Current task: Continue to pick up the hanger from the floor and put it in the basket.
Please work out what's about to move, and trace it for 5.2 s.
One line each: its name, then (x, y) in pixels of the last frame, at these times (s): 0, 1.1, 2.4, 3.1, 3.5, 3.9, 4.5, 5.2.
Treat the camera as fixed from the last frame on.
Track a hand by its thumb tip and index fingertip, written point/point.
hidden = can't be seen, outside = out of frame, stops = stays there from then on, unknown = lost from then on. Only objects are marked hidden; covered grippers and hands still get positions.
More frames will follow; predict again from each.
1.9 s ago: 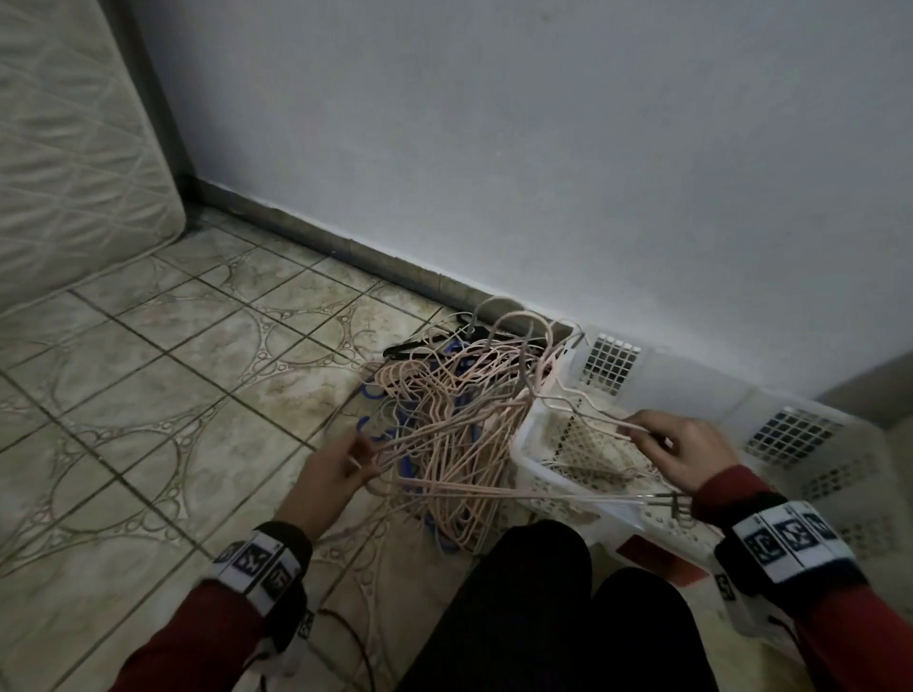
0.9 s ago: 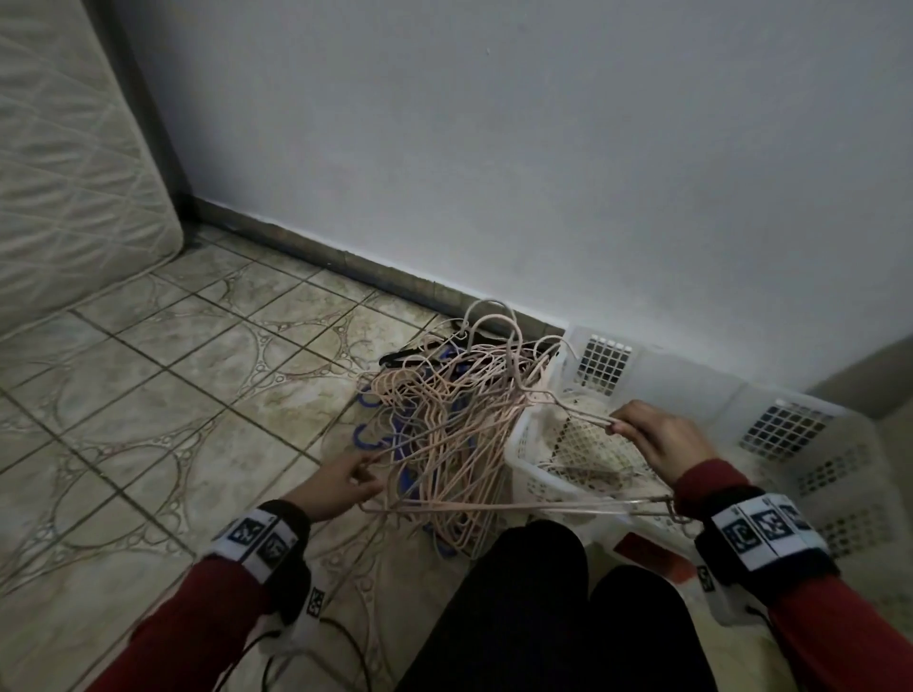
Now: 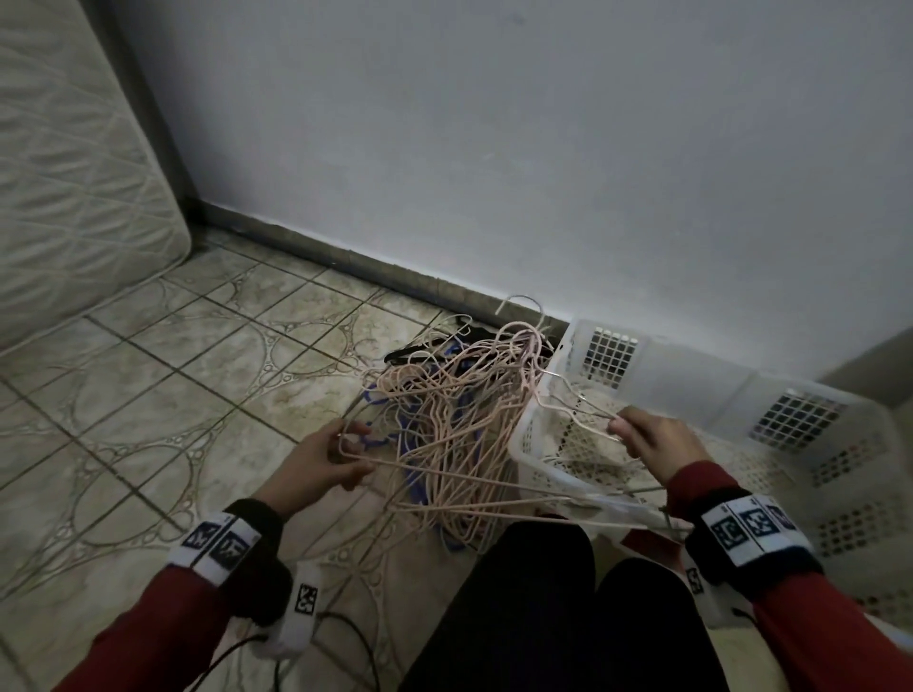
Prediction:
bunch of pink and gray hangers: (525, 438) (522, 417) (532, 472) (596, 434) (664, 454) (605, 473) (674, 472) (765, 432)
left hand: (372, 464)/(370, 434) (340, 433)/(335, 481) (453, 452)/(449, 451) (492, 414)/(491, 427) (543, 422)/(537, 429) (511, 446)/(505, 445) (568, 438)/(561, 447) (649, 390)/(659, 389)
right hand: (611, 425)/(613, 437) (632, 412)/(627, 418) (622, 496)/(627, 490) (738, 421)/(743, 449) (779, 456)/(793, 489) (693, 497)/(692, 497) (795, 492)/(803, 505) (844, 473)/(819, 468)

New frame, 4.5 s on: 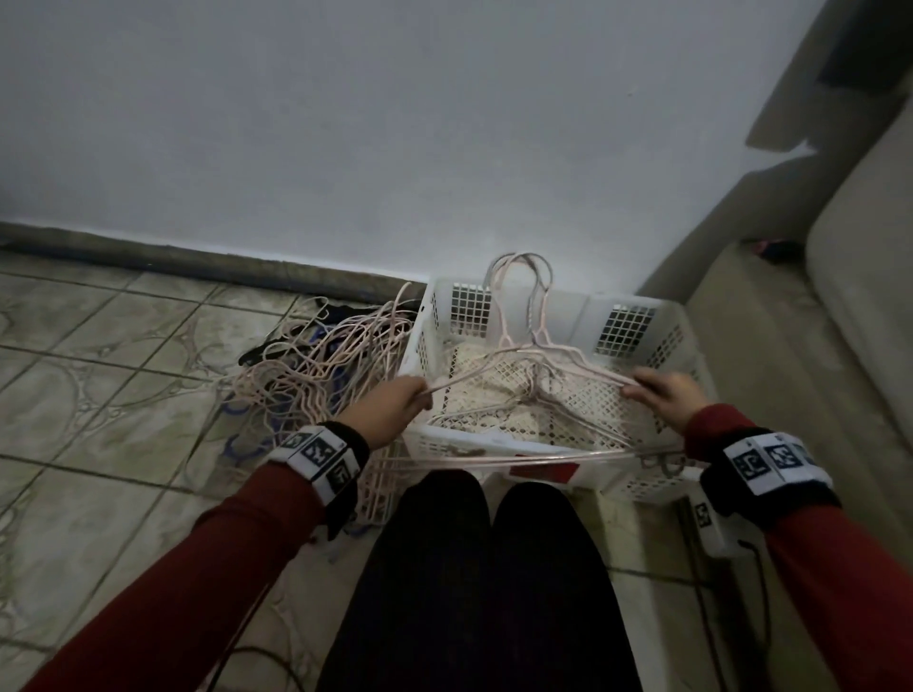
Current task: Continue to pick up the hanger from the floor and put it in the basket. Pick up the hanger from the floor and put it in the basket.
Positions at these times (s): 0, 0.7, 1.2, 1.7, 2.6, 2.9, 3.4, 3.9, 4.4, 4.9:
bunch of pink and gray hangers: (524, 399) (588, 352) (553, 380) (538, 406) (559, 364) (544, 388) (532, 426) (528, 413) stops
pair of pink and gray hangers: hidden hidden hidden hidden hidden hidden hidden hidden (358, 399) (345, 365)
left hand: (434, 395)/(430, 404) (502, 331)/(511, 328) (492, 362)/(493, 365) (470, 368)/(475, 370) (476, 363)/(497, 364) (479, 366)/(490, 377) (480, 407)/(473, 409) (475, 357)/(482, 347) (316, 404)/(318, 391) (314, 403)/(323, 411)
right hand: (621, 389)/(629, 398) (654, 363)/(637, 364) (620, 393)/(615, 396) (600, 430)/(583, 426) (619, 353)/(605, 358) (597, 386)/(589, 393) (589, 426)/(580, 423) (543, 364)/(530, 356) (418, 355)/(400, 333) (381, 342)/(362, 319)

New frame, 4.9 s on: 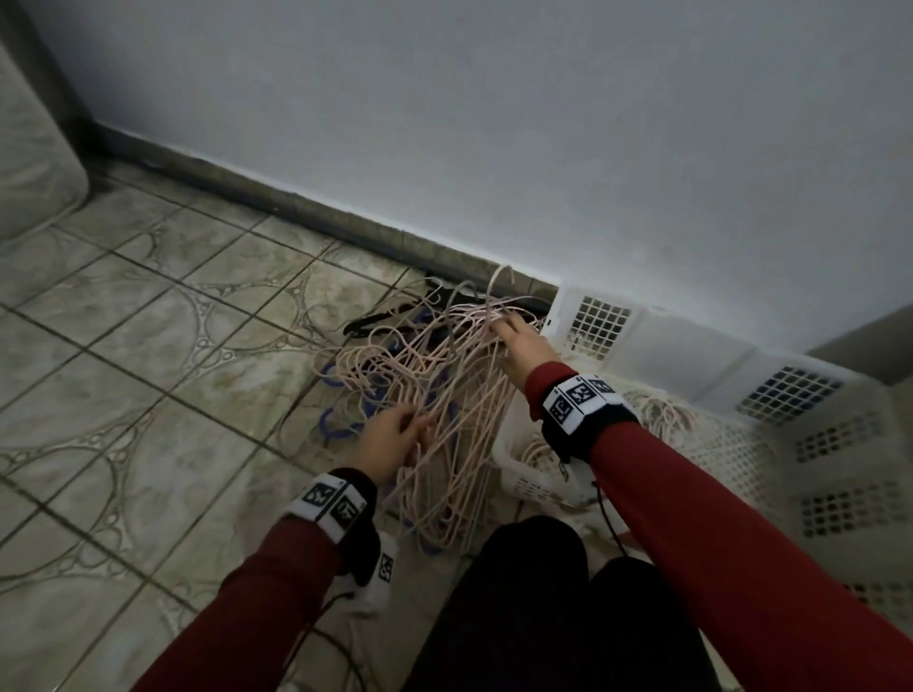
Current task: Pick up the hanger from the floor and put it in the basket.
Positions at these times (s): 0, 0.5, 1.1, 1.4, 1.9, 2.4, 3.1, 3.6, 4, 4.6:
pair of pink and gray hangers: (464, 378) (439, 318) (647, 329) (769, 393) (781, 431) (680, 469) (681, 468) (656, 477) (646, 481) (646, 481)
left hand: (423, 414)/(432, 426) (348, 325)/(360, 352) (551, 339)/(535, 343) (606, 361)/(609, 354) (679, 379)/(669, 376) (611, 422)/(600, 420) (613, 429)/(598, 427) (604, 451)/(585, 438) (595, 388)/(594, 376) (332, 428)/(334, 419)
right hand: (504, 357)/(487, 325) (491, 290)/(480, 259) (716, 304)/(708, 317) (862, 406)/(857, 403) (856, 447)/(830, 439) (742, 473)/(736, 484) (741, 449)/(741, 444) (715, 484)/(706, 479) (685, 419)/(669, 413) (436, 420)/(427, 413)

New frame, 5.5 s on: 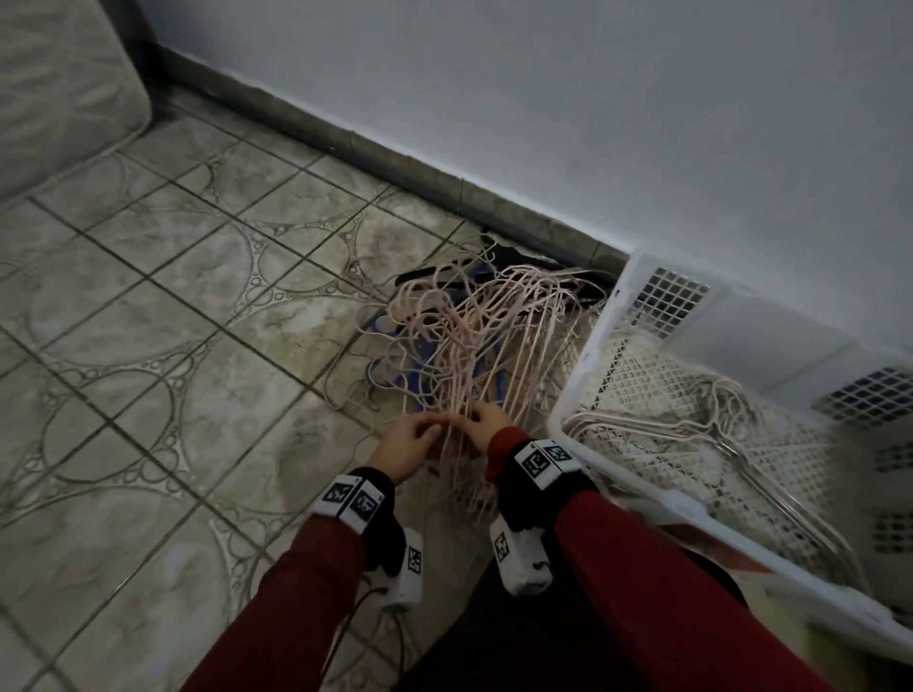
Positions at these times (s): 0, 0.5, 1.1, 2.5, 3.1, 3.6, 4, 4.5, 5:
tangled bunch of pink and gray hangers: (464, 392) (481, 361) (466, 355) (512, 355) (488, 364) (499, 381) (492, 384) (481, 384) (497, 344)
pale pink wire hanger: hidden hidden hidden (356, 426) (344, 455) stops
left hand: (435, 425)/(446, 418) (412, 466)/(409, 485) (372, 460)/(384, 461) (349, 415)/(348, 437) (415, 400)/(428, 426) (456, 430)/(471, 430) (483, 441)/(485, 432) (452, 423)/(464, 436) (461, 368)/(469, 394)
right hand: (450, 412)/(452, 414) (465, 389)/(462, 381) (448, 385)/(447, 383) (515, 351)/(504, 364) (497, 365)/(482, 379) (502, 377)/(492, 389) (496, 386)/(486, 411) (488, 400)/(492, 412) (500, 406)/(498, 418)

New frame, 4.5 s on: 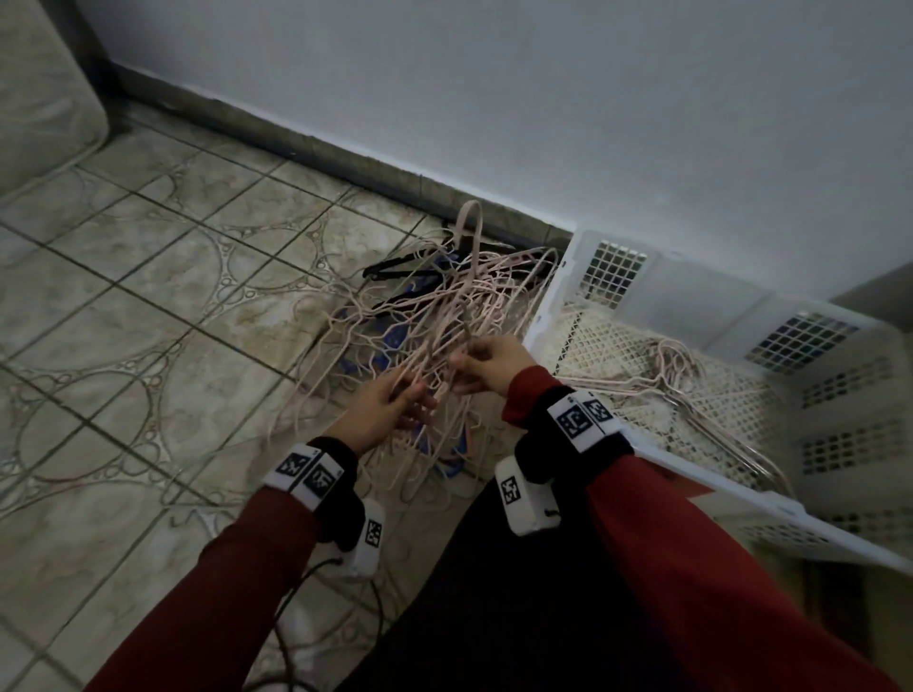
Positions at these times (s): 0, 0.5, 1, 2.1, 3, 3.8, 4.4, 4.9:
tangled bunch of pink and gray hangers: (442, 342) (452, 302) (454, 279) (394, 283) (380, 282) (384, 278) (381, 275) (525, 333)
left hand: (419, 382)/(430, 391) (422, 325)/(430, 346) (423, 282)/(430, 302) (325, 266)/(343, 285) (331, 262)/(360, 283) (345, 257)/(369, 279) (332, 230)/(360, 249) (547, 399)/(534, 365)
right hand: (450, 358)/(453, 365) (460, 360)/(458, 369) (424, 397)/(417, 409) (426, 387)/(425, 393) (443, 403)/(446, 409) (447, 405)/(449, 415) (482, 368)/(473, 376) (499, 343)/(493, 358)

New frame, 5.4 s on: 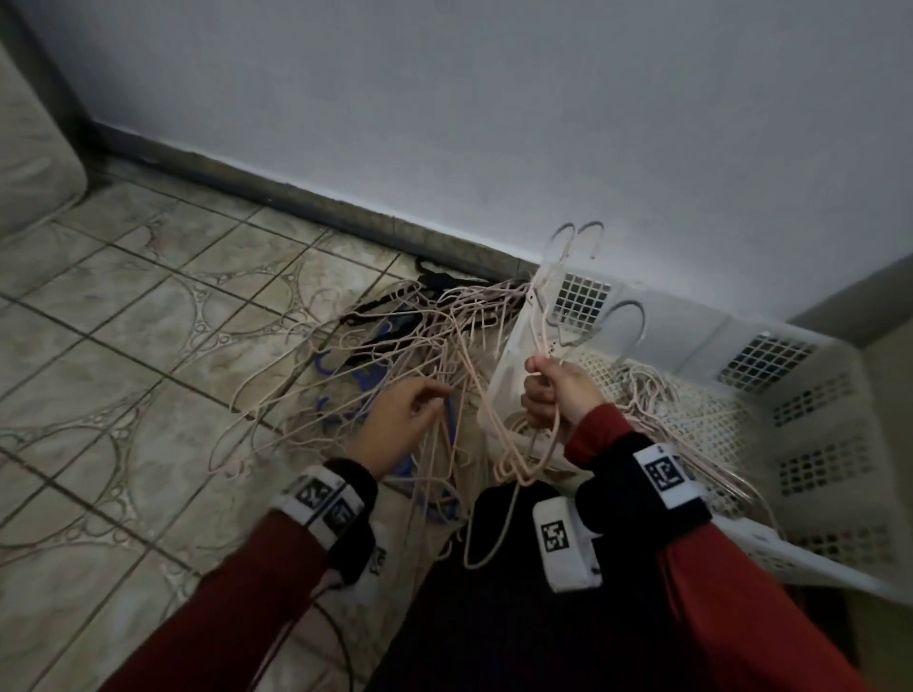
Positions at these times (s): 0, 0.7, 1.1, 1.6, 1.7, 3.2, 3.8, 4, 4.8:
tangled bunch of pink and gray hangers: (528, 378) (510, 335) (505, 328) (512, 303) (516, 300) (587, 328) (599, 330) (621, 323) (621, 359)
left hand: (442, 397)/(450, 391) (439, 341)/(425, 329) (425, 327)/(412, 333) (368, 284)/(370, 288) (364, 281)/(366, 280) (382, 257)/(395, 242) (409, 237)/(416, 233) (408, 230)/(421, 218) (421, 250)/(420, 253)
right hand: (537, 356)/(535, 369) (530, 351)/(524, 370) (525, 345)/(520, 375) (583, 321)/(583, 366) (600, 322)/(601, 369) (711, 387)/(724, 448) (705, 374)/(686, 400) (751, 371)/(723, 416) (724, 418)/(687, 433)

